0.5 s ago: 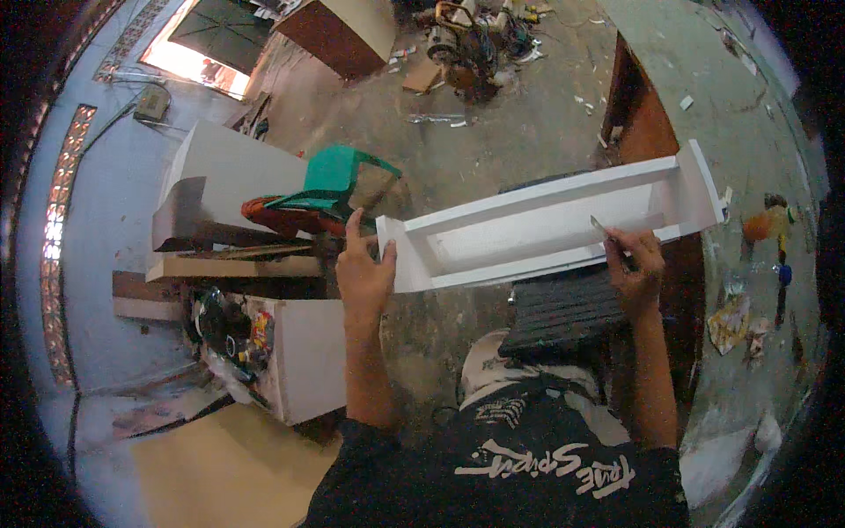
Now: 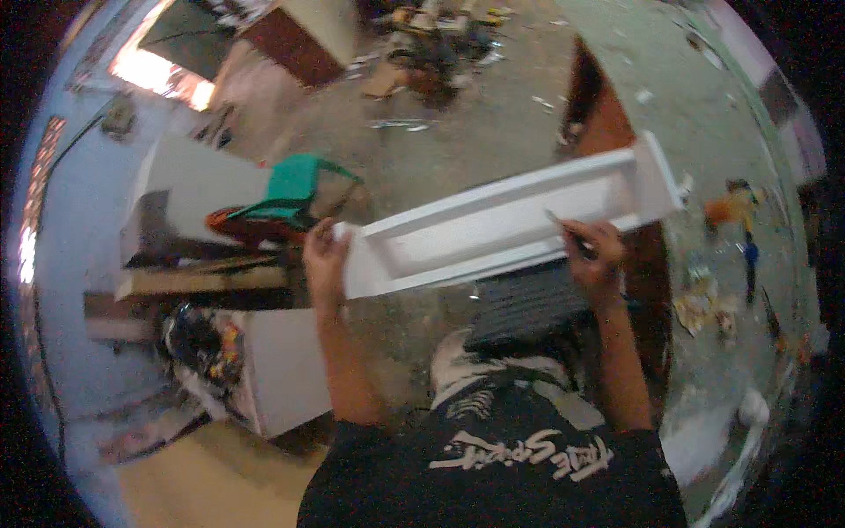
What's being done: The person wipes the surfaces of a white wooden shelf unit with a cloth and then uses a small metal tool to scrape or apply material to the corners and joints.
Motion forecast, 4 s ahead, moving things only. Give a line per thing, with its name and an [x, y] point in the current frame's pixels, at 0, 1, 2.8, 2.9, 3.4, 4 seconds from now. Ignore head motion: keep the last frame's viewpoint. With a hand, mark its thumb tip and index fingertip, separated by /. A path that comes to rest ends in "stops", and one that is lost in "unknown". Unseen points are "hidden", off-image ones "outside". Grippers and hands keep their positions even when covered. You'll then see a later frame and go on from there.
white wooden shelf unit: [504, 222] [489, 217] [492, 217] [491, 219] [486, 217] [476, 218]
small metal blade: [558, 222] [527, 209] [542, 211] stops
left hand: [345, 238]/[328, 223] [328, 262]/[309, 227] [361, 224]/[320, 200] [360, 224]/[319, 201] [358, 223]/[320, 199] [327, 219]/[312, 207]
right hand: [568, 235]/[567, 222] [543, 222]/[540, 211] [553, 224]/[552, 209] stops

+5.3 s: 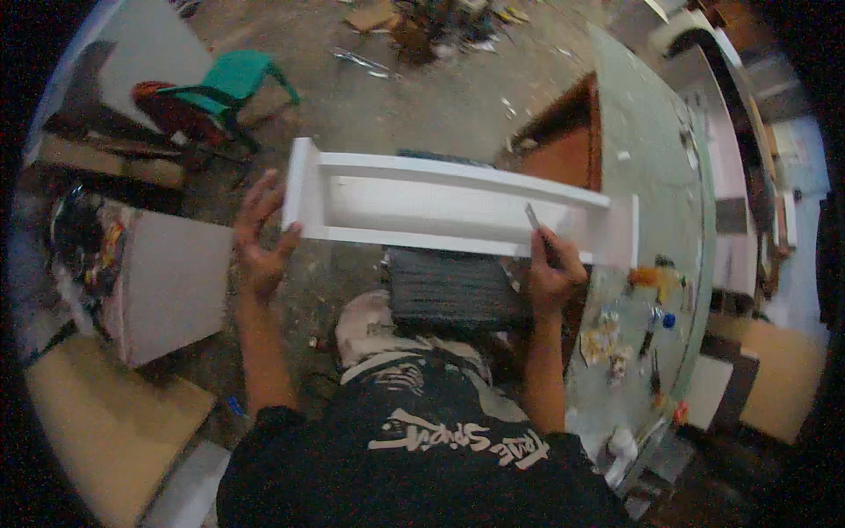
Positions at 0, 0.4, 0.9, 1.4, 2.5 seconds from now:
left hand: [302, 228]/[273, 180] [299, 229]/[259, 201] [304, 216]/[261, 207] [299, 213]/[255, 215] [294, 206]/[275, 196]

